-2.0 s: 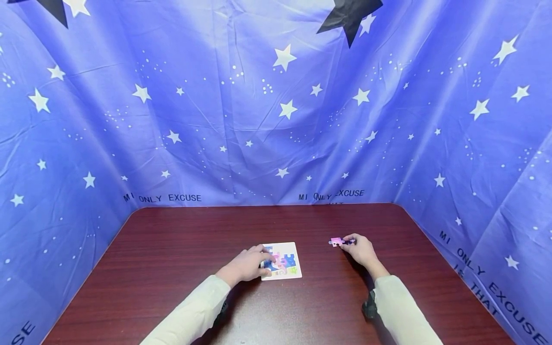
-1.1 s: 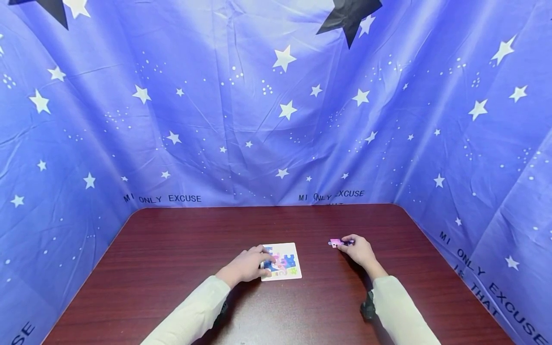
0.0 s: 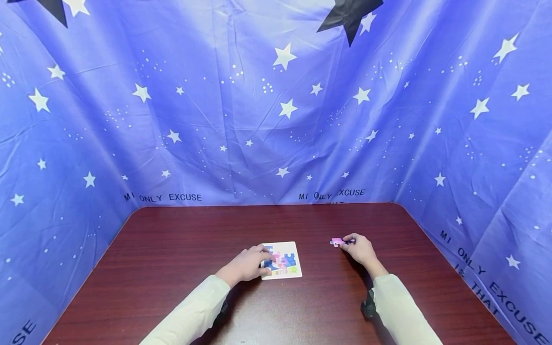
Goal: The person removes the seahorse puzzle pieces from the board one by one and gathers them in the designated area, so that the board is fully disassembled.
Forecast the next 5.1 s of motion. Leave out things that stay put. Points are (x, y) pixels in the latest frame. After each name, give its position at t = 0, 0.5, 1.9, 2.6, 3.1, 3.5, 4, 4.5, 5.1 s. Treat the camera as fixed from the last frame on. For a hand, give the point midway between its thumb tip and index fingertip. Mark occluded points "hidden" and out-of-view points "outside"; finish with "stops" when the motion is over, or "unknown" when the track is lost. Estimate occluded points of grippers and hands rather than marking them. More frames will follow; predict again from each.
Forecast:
right hand: (348, 245) (347, 244) (314, 242) (293, 249) (285, 252) (279, 254) stops

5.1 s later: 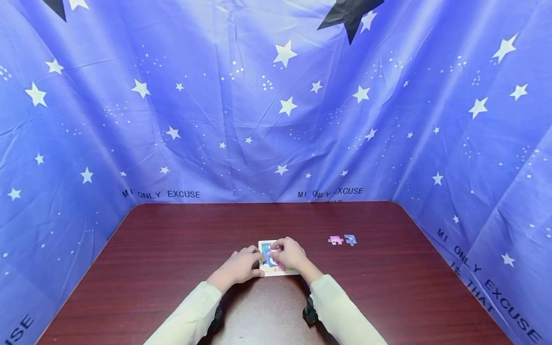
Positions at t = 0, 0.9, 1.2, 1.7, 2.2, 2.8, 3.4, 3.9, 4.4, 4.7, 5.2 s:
blue and green corner puzzle piece: (267, 247) (267, 247) (268, 248) (268, 247) (268, 246) (267, 246) (269, 245) (270, 245) (273, 244) (276, 244) (281, 243)
right hand: (274, 253) (274, 253) (273, 252) (274, 251) (274, 250) (274, 249) (276, 249) (277, 248) (282, 248) (284, 247) (288, 247)

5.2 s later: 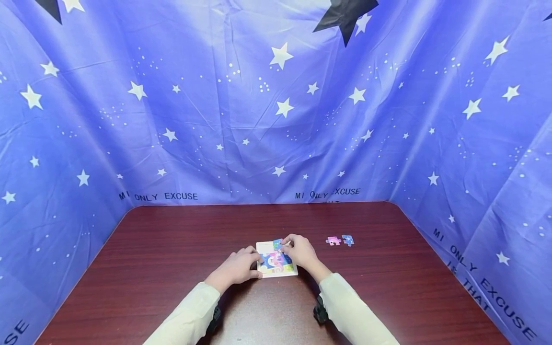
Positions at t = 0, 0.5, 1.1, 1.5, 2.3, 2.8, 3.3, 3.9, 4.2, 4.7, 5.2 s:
blue and green corner puzzle piece: (279, 244) (285, 245) (292, 245) (297, 245) (304, 245) (308, 244) (310, 243) stops
right hand: (286, 248) (293, 248) (300, 249) (304, 249) (312, 249) (316, 248) (319, 247) stops

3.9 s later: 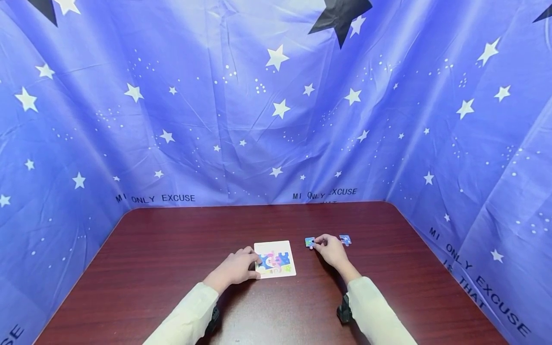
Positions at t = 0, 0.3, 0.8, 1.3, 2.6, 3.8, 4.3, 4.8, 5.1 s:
right hand: (318, 246) (320, 245) (320, 245) (320, 245) (320, 244) (317, 246) (309, 250) (300, 254) (294, 257)

